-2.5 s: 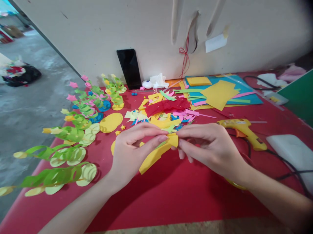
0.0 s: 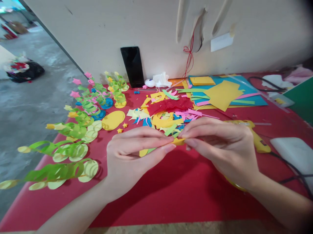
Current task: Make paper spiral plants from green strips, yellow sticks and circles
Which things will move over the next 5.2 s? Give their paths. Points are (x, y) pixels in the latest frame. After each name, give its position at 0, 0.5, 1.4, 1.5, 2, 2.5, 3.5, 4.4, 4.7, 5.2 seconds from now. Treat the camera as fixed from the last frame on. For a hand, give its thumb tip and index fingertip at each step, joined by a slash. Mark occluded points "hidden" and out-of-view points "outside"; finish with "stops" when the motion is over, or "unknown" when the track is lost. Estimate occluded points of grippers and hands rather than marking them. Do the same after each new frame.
small yellow paper piece: (178, 141) (174, 149) (174, 139) (176, 141) (181, 146) (177, 144) (174, 131) (173, 136) stops
left hand: (167, 145)/(174, 144) (172, 139)/(170, 153) (173, 143)/(166, 157) (174, 145)/(168, 160) (176, 154)/(176, 170) (174, 148)/(168, 165) (170, 137)/(173, 132) (175, 146)/(185, 141) (175, 143)/(187, 138) (173, 143)/(184, 136)
right hand: (186, 143)/(184, 141) (177, 143)/(177, 145) (170, 156)/(171, 159) (170, 157)/(170, 161) (174, 162)/(177, 172) (178, 151)/(174, 168) (179, 138)/(179, 150) (182, 138)/(179, 141) (178, 138)/(178, 131) (180, 135)/(177, 134)

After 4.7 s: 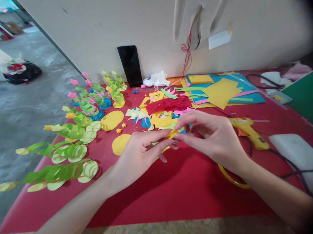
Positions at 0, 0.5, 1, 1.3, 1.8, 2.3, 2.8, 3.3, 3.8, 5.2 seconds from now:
small yellow paper piece: (173, 134) (173, 134) (173, 133) (173, 133) (172, 138) (175, 142) (174, 138) (172, 141) (176, 146) (174, 133)
left hand: (173, 142)/(185, 137) (171, 141)/(182, 134) (167, 141)/(168, 140) (162, 137)/(166, 139) (169, 144)/(176, 138) (172, 148)/(179, 141) (168, 144)/(175, 143) (171, 146)/(171, 157) (175, 152)/(171, 165) (174, 141)/(170, 152)
right hand: (176, 137)/(176, 129) (178, 134)/(175, 133) (182, 133)/(182, 131) (182, 135)/(181, 134) (183, 137)/(183, 138) (185, 141)/(184, 141) (182, 137)/(181, 138) (174, 139)/(174, 142) (180, 153)/(178, 156) (177, 135)/(179, 148)

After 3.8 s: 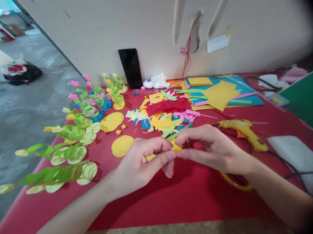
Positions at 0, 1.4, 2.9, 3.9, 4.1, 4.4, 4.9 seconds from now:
small yellow paper piece: (176, 148) (174, 135) (164, 118) hidden hidden hidden hidden
yellow paper circle: hidden hidden (138, 150) (138, 150) (138, 151) (140, 151) (128, 141)
left hand: (175, 154)/(171, 167) (173, 143)/(170, 154) (187, 177)/(177, 181) (188, 180)/(178, 182) stops
right hand: (179, 155)/(178, 158) (176, 137)/(178, 149) (166, 121)/(166, 113) (142, 124)/(144, 122) (137, 148)/(143, 142) (137, 147)/(141, 142) (123, 141)/(125, 133)

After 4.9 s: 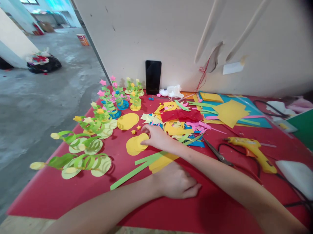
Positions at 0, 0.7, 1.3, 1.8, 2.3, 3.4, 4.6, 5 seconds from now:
yellow paper circle: (142, 141) (133, 147) (149, 145) stops
wide yellow paper strip: (163, 161) (163, 161) (163, 161) (163, 161) (179, 161) (209, 146) (272, 162) (286, 175)
wide yellow paper strip: hidden hidden hidden hidden (174, 165) (192, 176) (210, 172) (210, 172)
left hand: (200, 188)/(190, 188) (198, 191)/(203, 180) (203, 161)/(201, 159) (211, 218)/(193, 229) (157, 157)/(162, 154) (177, 177)/(176, 170) (214, 142)/(219, 142) (217, 152)/(233, 149)
right hand: (139, 140)/(141, 133) (131, 154)/(128, 146) (211, 150)/(207, 148) (236, 163)/(228, 157) (186, 156)/(179, 156) (204, 152)/(200, 151) (225, 150)/(225, 152) (225, 151)/(225, 154)

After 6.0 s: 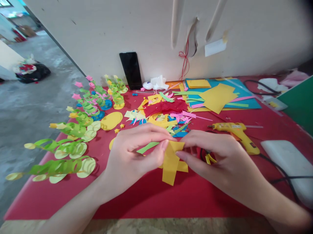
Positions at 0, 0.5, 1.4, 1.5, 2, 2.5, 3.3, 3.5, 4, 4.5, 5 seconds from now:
wide yellow paper strip: (171, 162) (176, 159) (175, 158) (174, 160) (180, 151) (178, 156) (164, 179) (153, 184) (148, 188) (139, 199) (147, 204)
left hand: (163, 144)/(173, 147) (167, 148)/(177, 147) (167, 140)/(174, 145) (167, 139)/(174, 144) (177, 153)/(177, 153) (180, 155)/(173, 155) (177, 154)/(178, 158) (169, 160)/(166, 161) (155, 166)/(159, 175) (155, 176)/(158, 173) (155, 172)/(159, 176)
right hand: (180, 153)/(182, 158) (184, 152)/(184, 157) (181, 154)/(186, 164) (182, 155)/(184, 163) (184, 166)/(183, 153) (185, 155)/(182, 156) (182, 149)/(181, 150) (167, 157)/(169, 157) (155, 160)/(159, 165) (154, 166)/(155, 172) (158, 167)/(158, 169)

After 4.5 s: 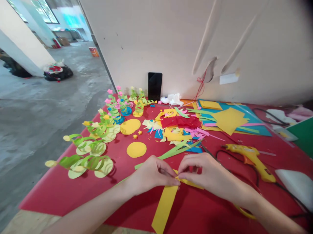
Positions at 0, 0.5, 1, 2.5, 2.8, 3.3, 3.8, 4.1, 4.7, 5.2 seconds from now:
wide yellow paper strip: (165, 205) (174, 210) (177, 216) (180, 224) (177, 221) (178, 218) (180, 216) (181, 213) (179, 207) (184, 199)
left hand: (181, 184)/(181, 183) (181, 181)/(182, 186) (184, 188)/(181, 186) (187, 196)/(188, 194) (186, 195)/(188, 194) (186, 189)/(188, 191) (186, 200)/(185, 188) (188, 199)/(191, 200) (189, 204)/(186, 193) (189, 205)/(187, 192)
right hand: (180, 174)/(180, 180) (185, 175)/(183, 177) (188, 180)/(185, 183) (192, 178)/(191, 181) (195, 178)/(193, 178) (196, 178)/(195, 183) (197, 186)/(193, 185) (197, 179)/(195, 183) (196, 183)/(196, 186) (201, 184)/(194, 177)

